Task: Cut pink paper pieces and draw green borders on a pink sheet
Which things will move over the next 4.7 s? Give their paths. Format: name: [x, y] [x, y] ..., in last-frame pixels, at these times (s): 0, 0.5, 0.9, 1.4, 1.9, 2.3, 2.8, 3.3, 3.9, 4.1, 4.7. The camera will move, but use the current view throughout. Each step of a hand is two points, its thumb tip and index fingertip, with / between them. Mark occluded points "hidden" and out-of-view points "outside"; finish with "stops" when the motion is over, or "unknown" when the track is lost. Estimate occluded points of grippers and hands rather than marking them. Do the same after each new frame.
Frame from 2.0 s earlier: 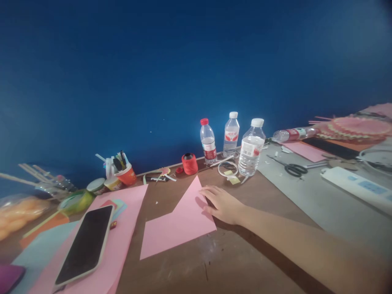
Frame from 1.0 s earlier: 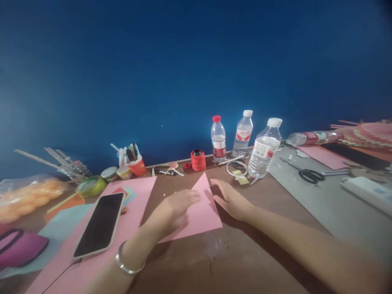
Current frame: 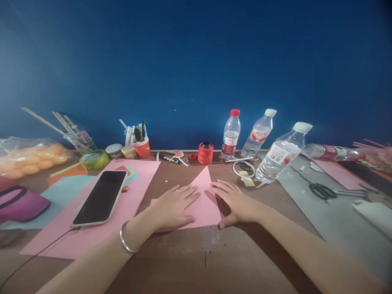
folded pink paper sheet: [196, 204] [191, 225] [190, 213] [191, 212] [195, 216] [196, 227] [197, 228] [197, 228] [195, 229] [196, 231] [202, 237]
left hand: [192, 219]/[200, 194] [200, 222]/[202, 216] [202, 234]/[210, 221] [199, 237]/[208, 233] [211, 249]/[219, 214] [187, 207]/[190, 189] [183, 210]/[185, 198] [179, 211]/[177, 202] [180, 207]/[181, 195] [184, 213]/[186, 197] [189, 205]/[193, 204]
right hand: [222, 226]/[209, 189] [219, 202]/[220, 204] [214, 213]/[216, 217] [221, 197]/[222, 200] [223, 190]/[222, 194] [223, 194]/[222, 197] [221, 197]/[220, 201] [221, 195]/[220, 200] [228, 185]/[228, 188] [212, 212]/[216, 206] [215, 215]/[213, 214]

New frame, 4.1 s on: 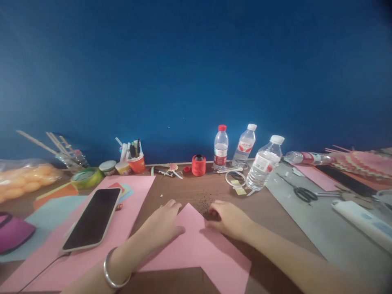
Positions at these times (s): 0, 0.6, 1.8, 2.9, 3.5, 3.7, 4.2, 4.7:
folded pink paper sheet: [193, 245] [199, 250] [203, 250] [198, 240] [183, 226] [178, 222] [180, 223] [162, 217]
left hand: [180, 228]/[182, 211] [186, 218]/[190, 216] [190, 212]/[185, 223] [182, 202]/[183, 209] [170, 193]/[170, 198] [165, 190]/[165, 195] [166, 191]/[165, 196] [135, 175]/[134, 175]
right hand: [208, 224]/[212, 217] [211, 226]/[209, 225] [209, 219]/[210, 226] [219, 214]/[216, 215] [222, 204]/[219, 207] [224, 201]/[222, 203] [223, 199]/[226, 203] [223, 201]/[223, 204]

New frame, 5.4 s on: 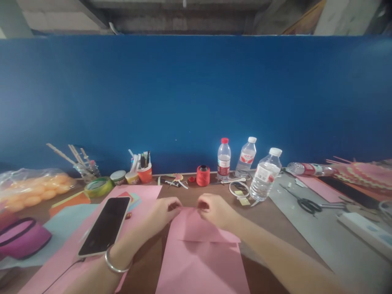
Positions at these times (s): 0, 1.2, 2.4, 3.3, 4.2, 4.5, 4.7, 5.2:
folded pink paper sheet: [201, 249] [181, 243] [187, 239] [194, 218] [192, 210] [193, 235] [193, 247] [195, 219]
right hand: [208, 211]/[204, 210] [203, 203]/[197, 198] [218, 209]/[211, 203] [211, 214]/[202, 209] [213, 199]/[208, 201] [205, 216]/[204, 227] [198, 221]/[203, 238] [227, 202]/[221, 214]

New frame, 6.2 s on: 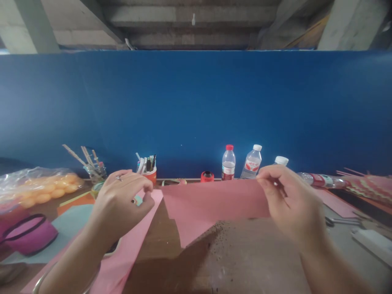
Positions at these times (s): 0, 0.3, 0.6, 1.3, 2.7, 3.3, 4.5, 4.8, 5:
folded pink paper sheet: [208, 206] [207, 204] [200, 221] [194, 218] [185, 216] [182, 208] [194, 250] [199, 248] [200, 249]
coiled white cable: [248, 195] [248, 195] [248, 195] [248, 195] [248, 195] [248, 195] [248, 195] [248, 195] [239, 194]
left hand: [145, 190]/[147, 194] [159, 189]/[161, 173] [172, 196]/[175, 195] [179, 213]/[185, 212] [164, 199]/[167, 204] [157, 190]/[160, 192] [183, 223]/[189, 223] [202, 268]/[211, 246] [200, 269]/[213, 246]
right hand: [265, 178]/[263, 185] [258, 179]/[254, 187] [237, 189]/[236, 195] [227, 209]/[220, 213] [231, 208]/[220, 205] [237, 198]/[229, 194] [235, 195]/[228, 191] [238, 191]/[235, 187] [239, 193]/[236, 190]

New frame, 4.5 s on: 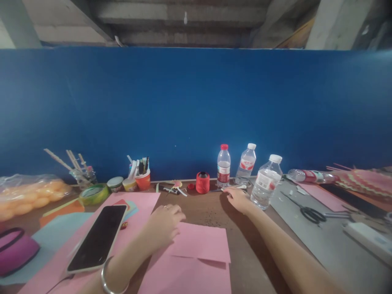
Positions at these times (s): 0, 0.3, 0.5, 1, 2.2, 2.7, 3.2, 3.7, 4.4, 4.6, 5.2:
folded pink paper sheet: [190, 257] [195, 255] [196, 255] [194, 258] [191, 273] [191, 279] [192, 276] [189, 278] [184, 270] stops
small white-handled knife: [229, 189] [229, 189] [229, 189] [222, 196] [227, 189] [231, 248] [226, 233] stops
coiled white cable: [244, 195] [244, 195] [234, 197] [235, 209] [242, 200] stops
left hand: [177, 229]/[184, 228] [199, 276]/[208, 251] [197, 277]/[209, 251] [197, 280]/[208, 258] [196, 262]/[202, 243] [191, 245]/[192, 252] [194, 239]/[201, 243] [188, 267]/[205, 251] [210, 277]/[216, 236] [212, 278]/[219, 236] [217, 284]/[222, 236]
right hand: [231, 195]/[224, 192] [233, 192]/[230, 188] [235, 193]/[231, 191] [235, 197]/[231, 194] [233, 191]/[233, 197] [241, 243]/[234, 240] [237, 233]/[231, 232] [237, 235]/[232, 234] [238, 236]/[235, 239] [239, 236]/[236, 238] [238, 230]/[233, 234]

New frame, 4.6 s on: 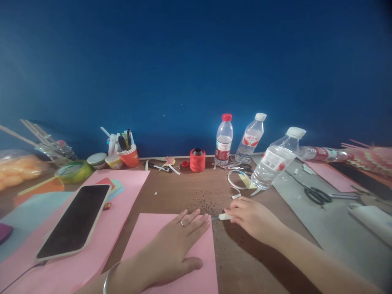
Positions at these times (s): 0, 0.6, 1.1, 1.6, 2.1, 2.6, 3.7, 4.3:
small white-handled knife: [221, 217] [221, 214] [222, 214] [223, 213] [222, 214] [222, 213] [222, 210] [221, 208]
left hand: [200, 263]/[211, 221] [206, 267]/[214, 220] [207, 263]/[206, 217] [211, 261]/[210, 217] [210, 262]/[210, 218] [211, 262]/[210, 218] [209, 262]/[208, 220] [204, 265]/[209, 227]
right hand: [233, 218]/[229, 219] [232, 211]/[227, 215] [232, 212]/[228, 215] [232, 211]/[229, 214] [231, 211]/[228, 215] [230, 210]/[226, 213] [230, 207]/[224, 207] [229, 203]/[222, 205]

